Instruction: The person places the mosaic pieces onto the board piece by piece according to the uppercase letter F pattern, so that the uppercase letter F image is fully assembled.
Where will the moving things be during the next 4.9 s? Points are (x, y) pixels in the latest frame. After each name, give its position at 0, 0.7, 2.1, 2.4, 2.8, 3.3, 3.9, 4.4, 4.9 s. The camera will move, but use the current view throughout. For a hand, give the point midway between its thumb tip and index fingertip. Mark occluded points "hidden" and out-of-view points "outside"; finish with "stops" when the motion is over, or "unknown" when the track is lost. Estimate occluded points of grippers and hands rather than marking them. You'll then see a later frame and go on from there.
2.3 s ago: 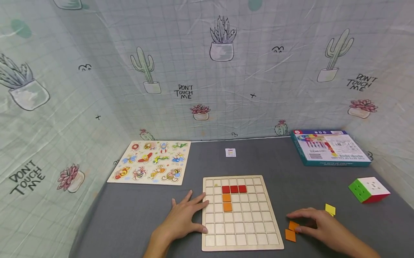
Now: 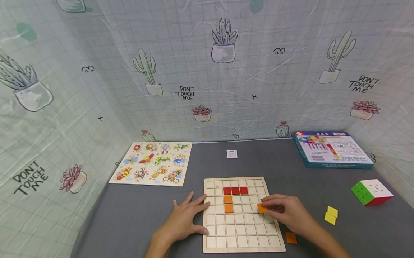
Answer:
orange square mosaic tile: (263, 208) (234, 219) (229, 218) stops
orange square mosaic tile: (291, 238) (291, 238) (291, 238) (291, 238) (291, 238) (291, 238) (291, 238) (291, 237) (293, 229)
right hand: (260, 210) (232, 222) (228, 223) (228, 223) (242, 222) (280, 231) (289, 241) (289, 241) (289, 233)

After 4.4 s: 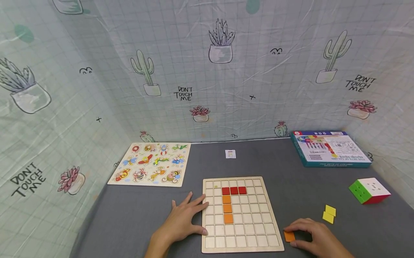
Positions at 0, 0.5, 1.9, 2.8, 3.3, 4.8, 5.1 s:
orange square mosaic tile: (289, 236) (291, 229) (234, 226) (229, 229) stops
right hand: (287, 240) (287, 232) (232, 230) (227, 233) (227, 233) (297, 212) (322, 217)

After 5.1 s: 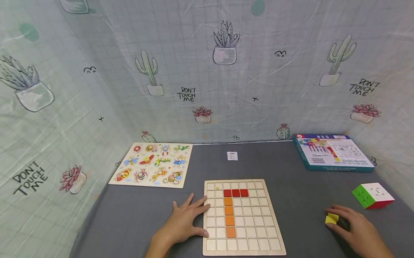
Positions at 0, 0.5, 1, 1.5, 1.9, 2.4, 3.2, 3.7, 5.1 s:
yellow square mosaic tile: (333, 216) (332, 214) (332, 213) (327, 210) (315, 206) (290, 201) (248, 208) (238, 210) (238, 211)
right hand: (325, 221) (334, 227) (332, 228) (325, 218) (313, 209) (287, 204) (246, 210) (238, 213) (237, 215)

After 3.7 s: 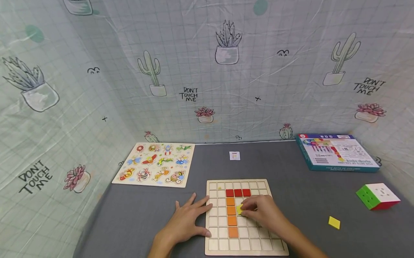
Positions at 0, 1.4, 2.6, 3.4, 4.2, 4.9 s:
yellow square mosaic tile: (334, 223) (334, 223) (334, 223) (334, 223) (323, 215) (299, 204)
right hand: (240, 213) (240, 215) (279, 207) (331, 230) (322, 218) (298, 207)

